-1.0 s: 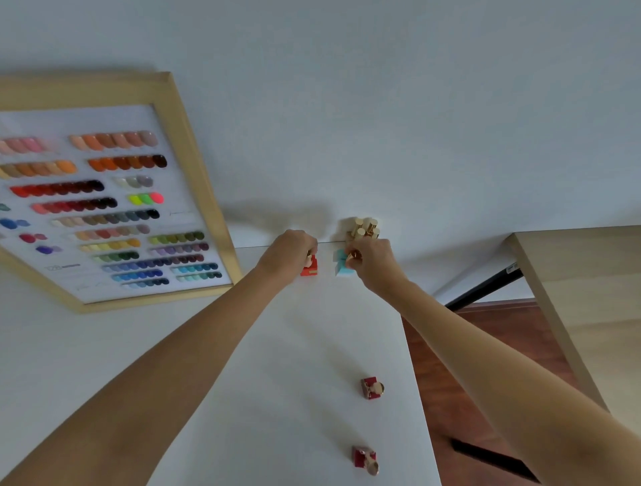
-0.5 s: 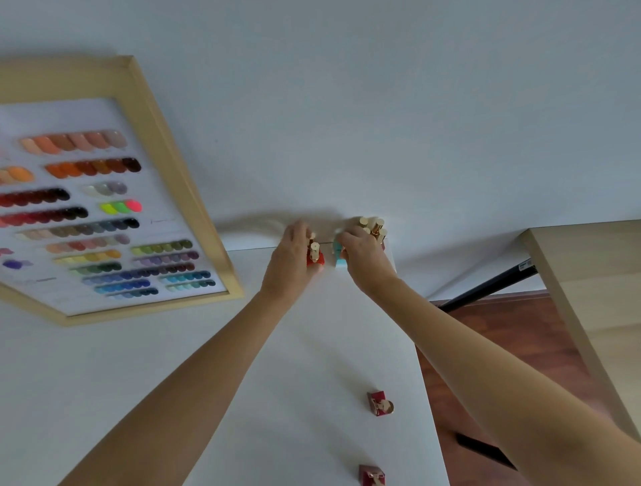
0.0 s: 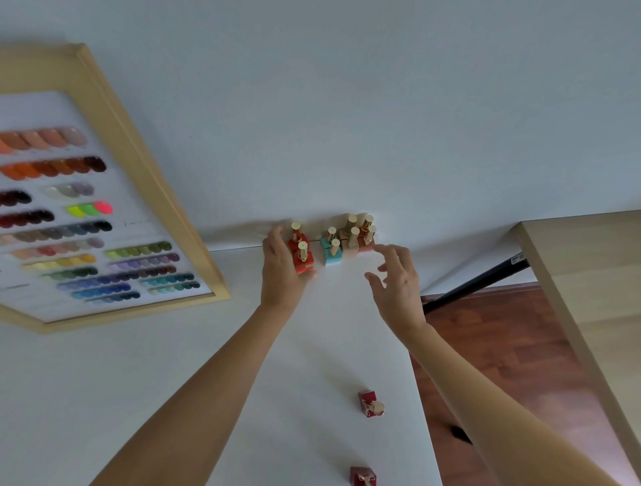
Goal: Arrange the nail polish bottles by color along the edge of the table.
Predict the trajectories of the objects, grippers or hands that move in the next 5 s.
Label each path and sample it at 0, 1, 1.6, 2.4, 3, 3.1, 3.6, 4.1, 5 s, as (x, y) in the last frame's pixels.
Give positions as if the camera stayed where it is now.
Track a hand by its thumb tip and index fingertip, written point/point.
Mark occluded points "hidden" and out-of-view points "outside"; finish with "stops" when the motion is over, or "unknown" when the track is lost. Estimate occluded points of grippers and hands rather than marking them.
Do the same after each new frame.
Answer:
orange-red nail polish bottle: (303, 259) (316, 245) stops
red nail polish bottle: (296, 240) (312, 233) stops
crimson nail polish bottle: (371, 404) (371, 404) (371, 404) (373, 406) (331, 321) (322, 307) (305, 272) (289, 265) (300, 250)
dark red nail polish bottle: (363, 477) (363, 477) (363, 477) (340, 479) (280, 290) (283, 269) (292, 250) (287, 247) (297, 239)
left hand: (317, 273)/(285, 229) (331, 256)/(308, 244) (334, 413)/(335, 391) (337, 484)/(330, 485) (259, 290)/(275, 278) (264, 270)/(278, 257) (281, 247)/(298, 229) (298, 274)/(290, 251) (296, 259)/(296, 254)
right hand: (371, 275)/(373, 248) (362, 252)/(364, 250) (396, 359)/(383, 345) (380, 405)/(375, 391) (341, 319)/(338, 307) (332, 303)/(329, 291) (313, 266)/(307, 259) (304, 258)/(293, 250) (371, 251)/(365, 248)

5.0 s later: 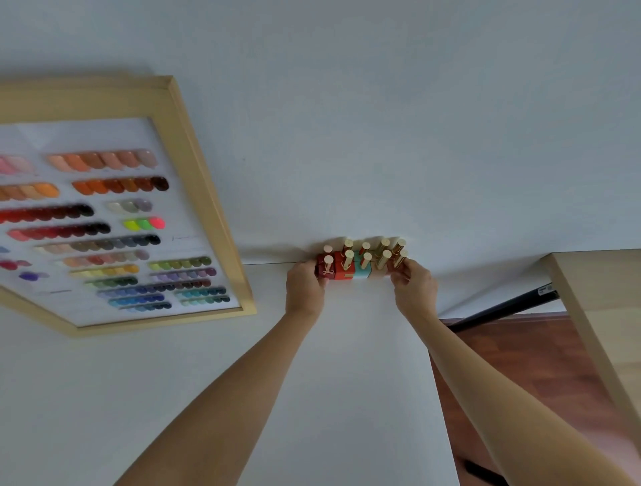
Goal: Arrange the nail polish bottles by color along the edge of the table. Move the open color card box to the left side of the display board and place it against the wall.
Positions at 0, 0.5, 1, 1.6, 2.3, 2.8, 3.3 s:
left hand: (323, 278)/(323, 273) (327, 313)/(312, 283) (101, 379)/(83, 329) outside outside outside outside
right hand: (398, 274)/(393, 271) (408, 311)/(410, 292) (251, 347)/(254, 330) outside outside outside outside

